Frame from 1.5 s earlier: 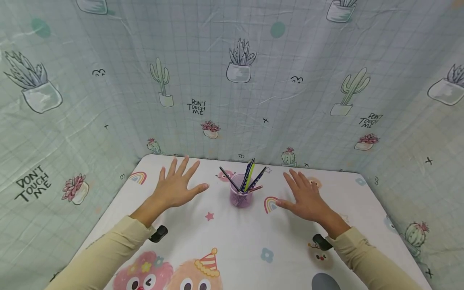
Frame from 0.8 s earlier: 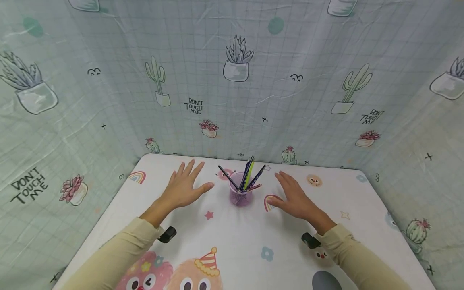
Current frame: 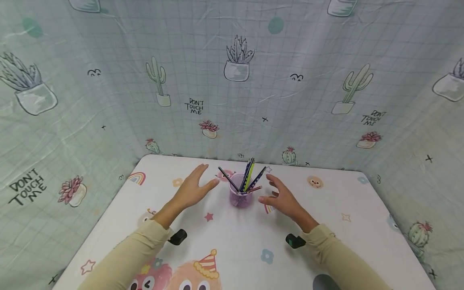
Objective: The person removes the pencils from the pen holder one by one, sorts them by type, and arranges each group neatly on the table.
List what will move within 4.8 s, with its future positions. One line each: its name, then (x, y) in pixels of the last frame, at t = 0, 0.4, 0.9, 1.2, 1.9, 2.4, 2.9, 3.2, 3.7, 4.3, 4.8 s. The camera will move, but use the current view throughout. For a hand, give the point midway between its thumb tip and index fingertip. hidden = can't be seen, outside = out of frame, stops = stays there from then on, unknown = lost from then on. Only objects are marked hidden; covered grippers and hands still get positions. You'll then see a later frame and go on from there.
black and grey striped pencil: (230, 180) (230, 180) (230, 180) (230, 180) (230, 182) (231, 182) (231, 182) (231, 181) (230, 179) (226, 172) (219, 163)
left hand: (211, 172) (214, 173) (219, 174) (222, 173) (224, 172) (224, 172) (226, 172) (225, 171) (224, 167) (218, 158) (211, 149)
right hand: (260, 186) (256, 186) (250, 186) (248, 186) stops

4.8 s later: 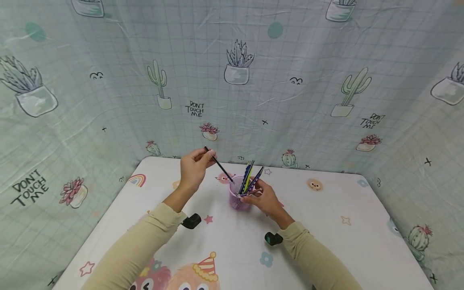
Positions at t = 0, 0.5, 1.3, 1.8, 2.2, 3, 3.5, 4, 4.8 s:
black and grey striped pencil: (219, 164) (211, 160) (201, 165) (199, 174) (198, 182) (198, 193) (195, 199) (192, 201) (188, 204)
left hand: (211, 151) (204, 146) (194, 147) (194, 155) (196, 161) (197, 171) (195, 177) (194, 180) (192, 185)

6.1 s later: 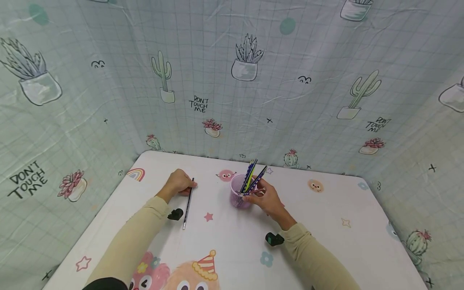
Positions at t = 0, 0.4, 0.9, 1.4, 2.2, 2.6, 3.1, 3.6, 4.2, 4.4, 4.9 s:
left hand: (192, 187) (192, 188) (191, 185) (193, 182) (209, 178) (217, 178) (227, 180) (233, 183) (237, 184) stops

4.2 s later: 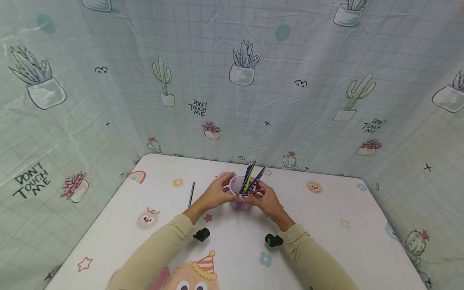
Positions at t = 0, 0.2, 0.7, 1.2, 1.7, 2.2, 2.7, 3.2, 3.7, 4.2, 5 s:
right hand: (245, 190) (244, 192) (245, 190) (252, 188) (261, 189) (262, 186) (261, 183) (257, 181) (254, 180) (255, 179) (260, 173)

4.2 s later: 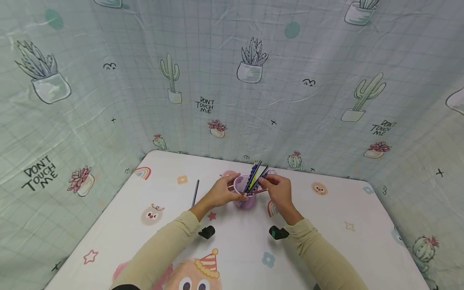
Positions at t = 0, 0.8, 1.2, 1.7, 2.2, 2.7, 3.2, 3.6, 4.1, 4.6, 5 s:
blue pencil with white dots: (258, 181) (261, 181) (266, 177) (272, 173) (281, 170) (289, 171) (294, 176) (297, 183) (297, 191) (295, 200) (294, 205)
right hand: (260, 178) (265, 173) (271, 169) (279, 164) (288, 160) (296, 160) (300, 164) (302, 169) (301, 176) (297, 183) (294, 188)

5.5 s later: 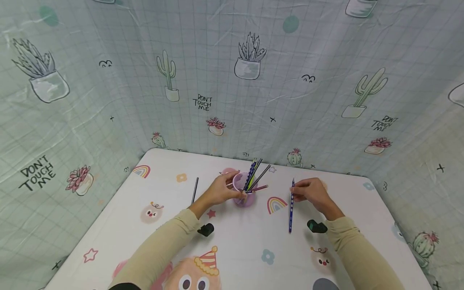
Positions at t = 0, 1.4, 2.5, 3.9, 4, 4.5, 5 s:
blue pencil with white dots: (291, 206) (288, 210) (284, 213) stops
right hand: (290, 190) (285, 195) (285, 195) (276, 184) (275, 184) (268, 184) (260, 185)

